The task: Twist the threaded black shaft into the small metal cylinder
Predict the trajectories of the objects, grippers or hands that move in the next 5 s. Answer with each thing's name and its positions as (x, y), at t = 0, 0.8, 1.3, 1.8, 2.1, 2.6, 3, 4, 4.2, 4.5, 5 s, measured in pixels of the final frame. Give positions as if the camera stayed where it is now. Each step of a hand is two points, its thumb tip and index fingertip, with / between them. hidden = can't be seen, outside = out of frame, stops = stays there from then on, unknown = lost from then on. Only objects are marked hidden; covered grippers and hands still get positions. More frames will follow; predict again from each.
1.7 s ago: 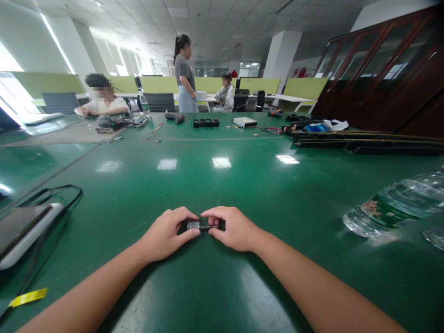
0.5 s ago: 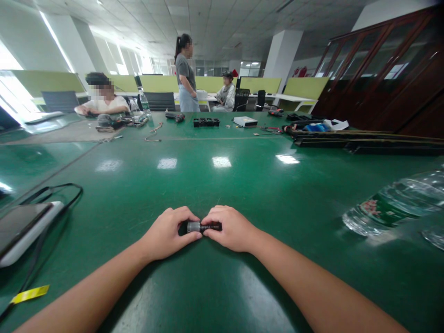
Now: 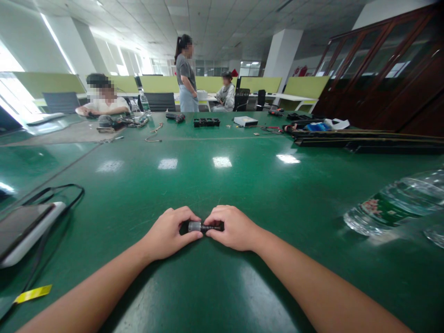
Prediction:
black coil spring: (208, 228) (210, 227) (210, 228) (224, 225) (228, 223) (206, 227) (206, 227) (208, 227) stops
right hand: (208, 233)/(204, 230) (211, 233)/(206, 230) (210, 234)/(210, 230) (222, 231)/(221, 228) (226, 229)/(225, 226) (213, 232)/(203, 221) (208, 233)/(200, 215) (208, 234)/(204, 227) (206, 233)/(202, 229) (208, 231)/(204, 228) (211, 232)/(207, 229)

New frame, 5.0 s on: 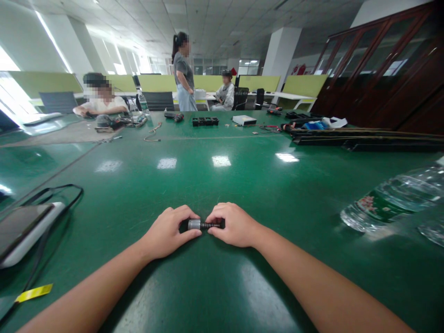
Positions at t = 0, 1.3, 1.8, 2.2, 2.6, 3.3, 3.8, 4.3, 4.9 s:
black coil spring: (209, 225) (205, 225) (205, 224) (205, 224) (206, 225) (207, 227) (211, 226) (224, 220) (204, 226)
right hand: (210, 231)/(207, 228) (213, 229)/(202, 219) (212, 229)/(203, 221) (212, 229)/(204, 222) (210, 229)/(204, 226) (206, 232)/(202, 229) (210, 232)/(207, 229) (221, 228)/(220, 226) (215, 230)/(205, 221)

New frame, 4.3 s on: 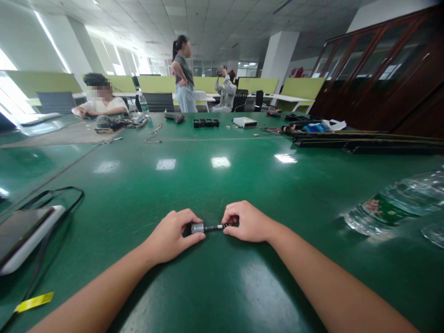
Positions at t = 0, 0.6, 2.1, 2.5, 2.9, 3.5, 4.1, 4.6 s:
black coil spring: (228, 224) (209, 229) (213, 230) (231, 222) (225, 225) (209, 229) (212, 229) (214, 230)
right hand: (225, 231)/(224, 230) (219, 234)/(209, 224) (215, 237)/(213, 232) (227, 228)/(227, 225) (220, 233)/(216, 228) (217, 233)/(207, 224) (212, 236)/(207, 231) (214, 239)/(210, 232)

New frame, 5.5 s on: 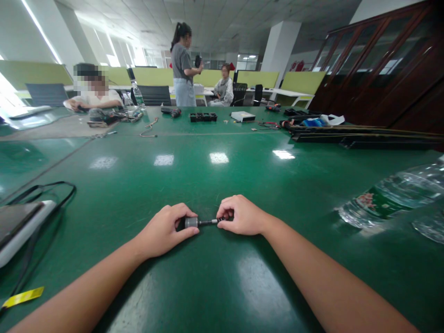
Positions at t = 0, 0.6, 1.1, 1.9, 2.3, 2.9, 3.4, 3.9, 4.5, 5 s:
black coil spring: (223, 218) (205, 223) (203, 223) (204, 224) (206, 225) (209, 223) (222, 218) (202, 223) stops
right hand: (220, 226)/(219, 223) (215, 227)/(204, 218) (213, 229)/(201, 217) (206, 229)/(198, 224) (208, 229)/(201, 226) (213, 229)/(211, 226) (219, 225)/(218, 222) (211, 228)/(200, 219) (208, 229)/(201, 224) (207, 228)/(201, 224)

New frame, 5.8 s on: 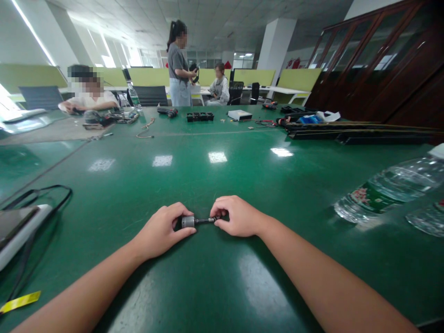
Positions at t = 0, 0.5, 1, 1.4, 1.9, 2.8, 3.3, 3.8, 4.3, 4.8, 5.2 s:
black coil spring: (216, 218) (218, 215) (201, 221) (201, 223) (201, 222) (203, 222) (205, 222) (223, 217) (202, 222) stops
right hand: (219, 221)/(214, 220) (218, 220)/(213, 220) (211, 224)/(203, 212) (208, 226)/(198, 215) (208, 227)/(200, 219) (205, 228)/(202, 224) (208, 228)/(206, 224) (221, 222)/(218, 221) (212, 228)/(204, 222) (209, 227)/(200, 221) (208, 229)/(200, 223)

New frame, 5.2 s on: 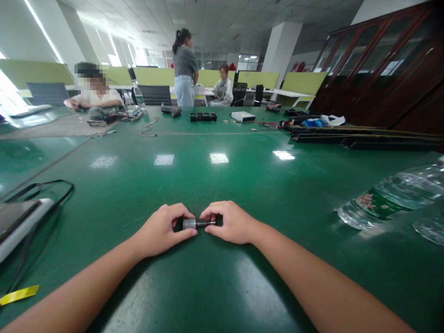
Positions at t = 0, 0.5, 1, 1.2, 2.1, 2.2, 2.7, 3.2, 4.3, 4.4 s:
black coil spring: (201, 223) (203, 224) (203, 223) (204, 224) (225, 218) (222, 220) (203, 223) stops
right hand: (208, 230)/(201, 223) (205, 231)/(198, 224) (204, 229)/(199, 225) (207, 230)/(202, 226) (221, 224)/(220, 221) (219, 226)/(218, 224) (214, 230)/(204, 221) (210, 228)/(200, 219) (206, 229)/(202, 226) (207, 229)/(202, 226)

